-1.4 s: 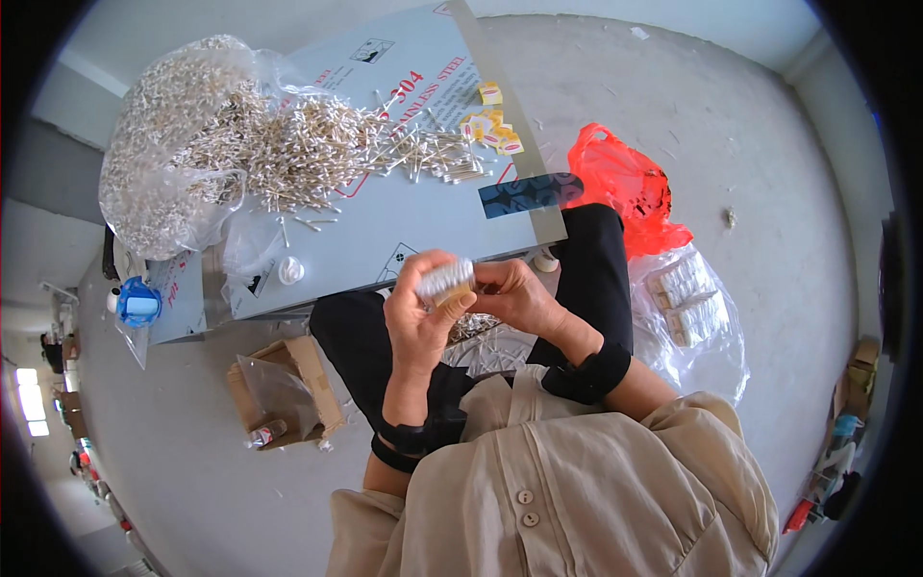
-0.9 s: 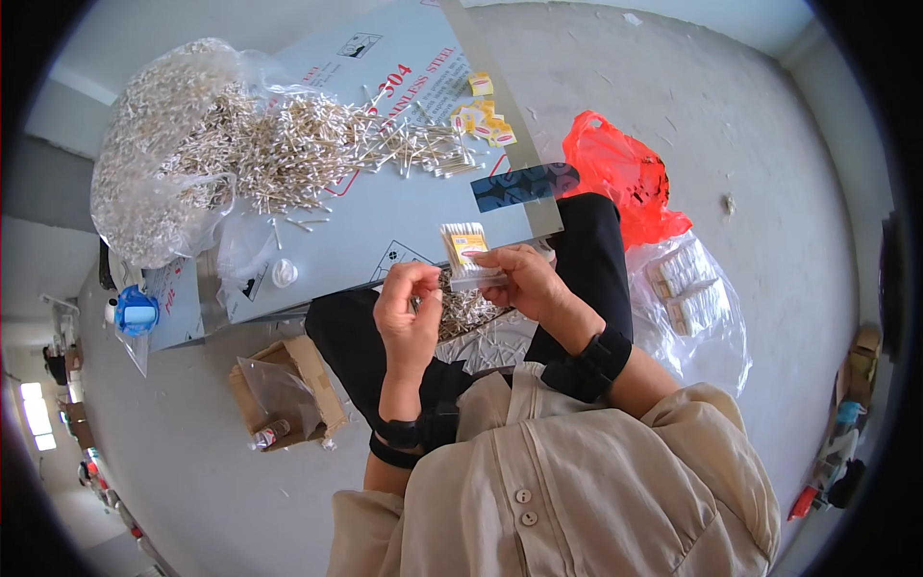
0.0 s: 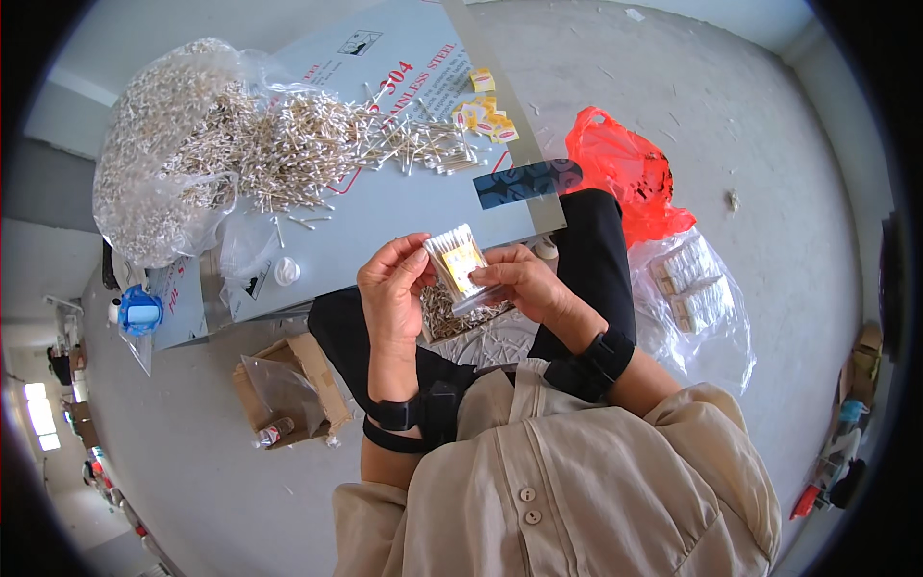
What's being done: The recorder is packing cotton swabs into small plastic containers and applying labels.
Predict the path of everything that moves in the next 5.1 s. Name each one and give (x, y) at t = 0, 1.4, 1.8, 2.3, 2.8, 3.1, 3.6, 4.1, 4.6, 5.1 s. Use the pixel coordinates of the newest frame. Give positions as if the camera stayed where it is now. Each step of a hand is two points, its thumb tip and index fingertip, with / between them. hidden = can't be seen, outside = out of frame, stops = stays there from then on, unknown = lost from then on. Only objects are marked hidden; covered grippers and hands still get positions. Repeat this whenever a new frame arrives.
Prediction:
small clear packet of cotton swabs with yellow label: (460, 265) (478, 292) (480, 293) (476, 292) (474, 294) (473, 294) (474, 293) (472, 292) (477, 276) (482, 262)
left hand: (421, 250)/(424, 236) (443, 276)/(441, 265) (444, 275)/(442, 271) (448, 274)/(446, 275) (445, 276)/(445, 272) (441, 273)/(445, 267) (451, 271)/(447, 268) (447, 268)/(445, 270) (451, 286)/(445, 278) (453, 303)/(449, 292)
right hand: (475, 269)/(462, 274) (466, 267)/(456, 259) (462, 272)/(455, 262) (459, 275)/(454, 269) (469, 273)/(456, 264) (468, 270)/(457, 262) (471, 268)/(461, 256) (465, 270)/(459, 257) (468, 260)/(467, 244) (475, 261)/(484, 226)

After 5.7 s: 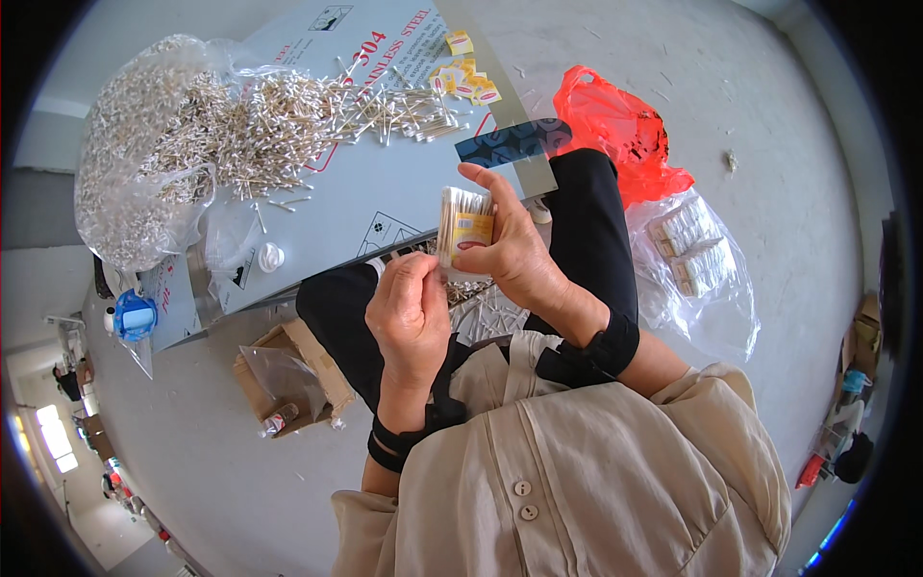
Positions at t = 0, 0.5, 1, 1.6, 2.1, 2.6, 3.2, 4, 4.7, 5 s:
small clear packet of cotton swabs with yellow label: (466, 231) (464, 231) (463, 231) (460, 231) (460, 229) (454, 231) (455, 230) (447, 239) (447, 230) (452, 230)
left hand: (432, 271)/(431, 260) (433, 265)/(435, 258) (434, 266)/(436, 259) (430, 264)/(432, 260) (431, 265)/(428, 257) (433, 253)/(426, 242) (434, 242)/(439, 246) (422, 219)/(426, 205) (450, 230)/(426, 192) (449, 240)/(422, 189)
right hand: (458, 261)/(463, 173) (457, 264)/(461, 170) (455, 265)/(455, 172) (445, 266)/(448, 174) (444, 261)/(454, 172) (456, 228)/(445, 203) (466, 214)/(445, 210) (469, 267)/(456, 247) (464, 265)/(459, 244) (463, 257)/(462, 245)

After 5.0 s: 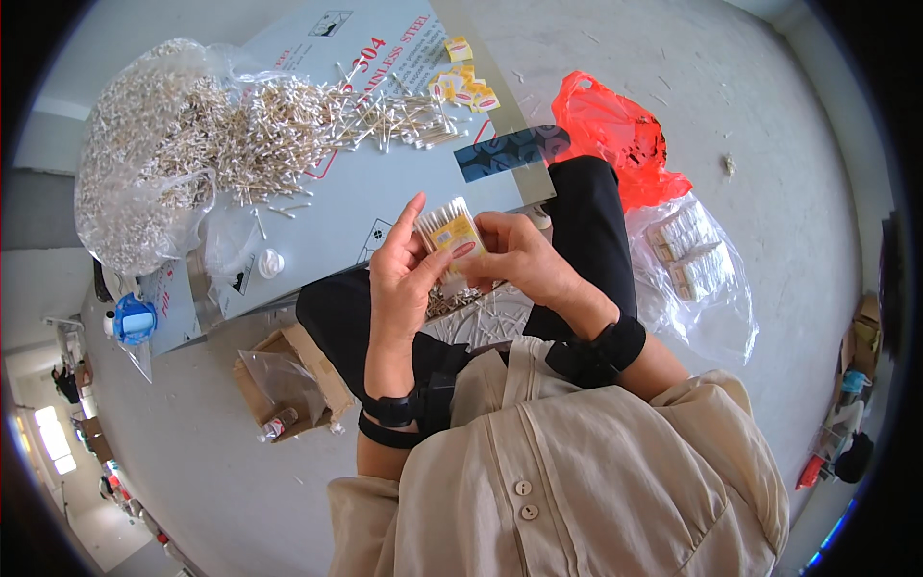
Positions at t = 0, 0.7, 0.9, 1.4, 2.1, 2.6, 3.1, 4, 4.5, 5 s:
left hand: (449, 248)/(422, 196) (445, 255)/(415, 197) (443, 246)/(420, 204) (428, 241)/(419, 212) (449, 249)/(429, 200) (416, 228)/(415, 223) (401, 225)/(408, 217) (369, 228)/(406, 231) (422, 232)/(432, 227) (437, 228)/(444, 229)
right hand: (462, 264)/(461, 252) (478, 239)/(462, 234) (474, 248)/(459, 233) (489, 238)/(468, 241) (480, 242)/(471, 246) (478, 224)/(472, 225) (473, 235)/(475, 238) (475, 231)/(482, 239) (472, 226)/(479, 218) (481, 202)/(466, 224)

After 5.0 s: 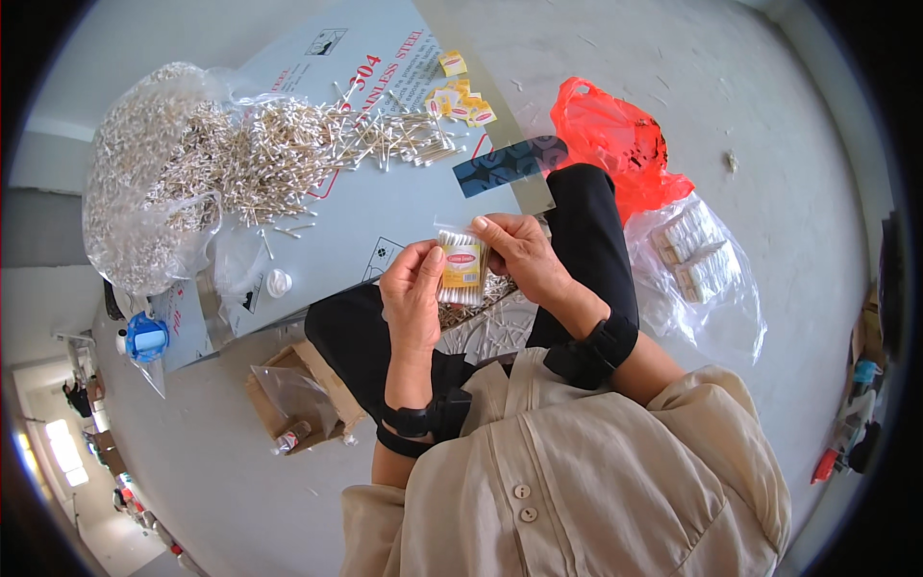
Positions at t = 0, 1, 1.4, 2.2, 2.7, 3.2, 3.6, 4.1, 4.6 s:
small clear packet of cotton swabs with yellow label: (460, 265) (450, 256) (449, 268) (452, 271) (451, 241) (447, 239) (454, 229) stops
left hand: (437, 247)/(444, 247) (421, 251)/(410, 234) (418, 261)/(424, 231) (431, 252)/(428, 246) (434, 251)/(423, 225) (446, 251)/(433, 228) (460, 240)/(448, 214) (456, 230)/(451, 217) (458, 227)/(455, 219)
right hand: (478, 220)/(465, 242) (462, 264)/(448, 238) (471, 283)/(443, 250) (477, 284)/(442, 249) (472, 260)/(459, 232) (469, 245)/(460, 217) (466, 238)/(454, 211) (473, 221)/(463, 213) (469, 221)/(464, 215)

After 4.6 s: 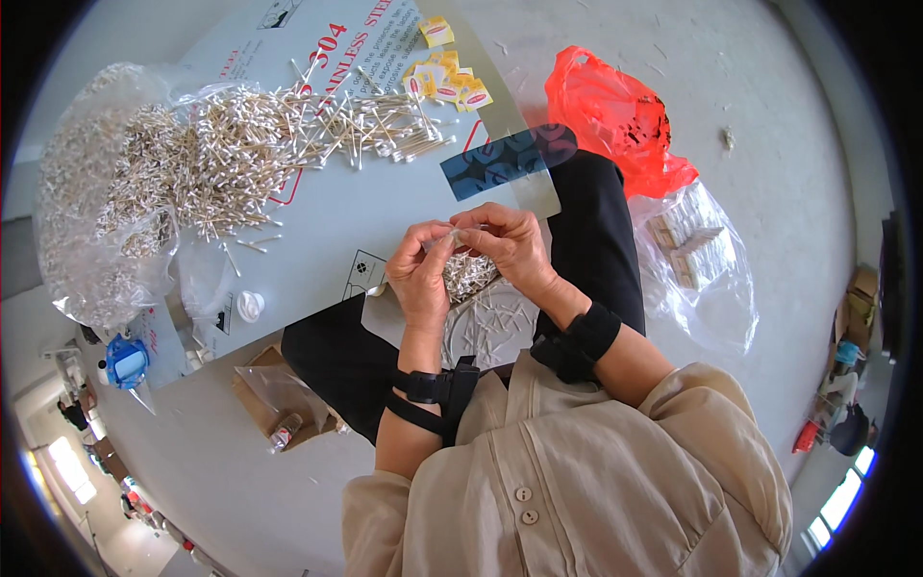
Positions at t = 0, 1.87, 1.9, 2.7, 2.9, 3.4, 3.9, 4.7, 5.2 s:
small clear packet of cotton swabs with yellow label: (450, 242) (420, 196) (420, 198) (428, 197) (424, 197) (424, 217) (437, 219) (438, 211) (441, 235)
left hand: (450, 240)/(446, 230) (422, 238)/(386, 202) (425, 238)/(388, 200) (443, 220)/(404, 183) (439, 215)/(403, 180) (443, 230)/(405, 192) (406, 248)/(394, 230) (415, 235)/(412, 246) (433, 233)/(437, 238)
right hand: (464, 233)/(456, 224) (444, 219)/(438, 182) (444, 219)/(440, 182) (454, 189)/(451, 168) (441, 194)/(442, 181) (433, 214)/(430, 198) (475, 225)/(476, 219) (463, 227)/(464, 210) (446, 231)/(456, 230)

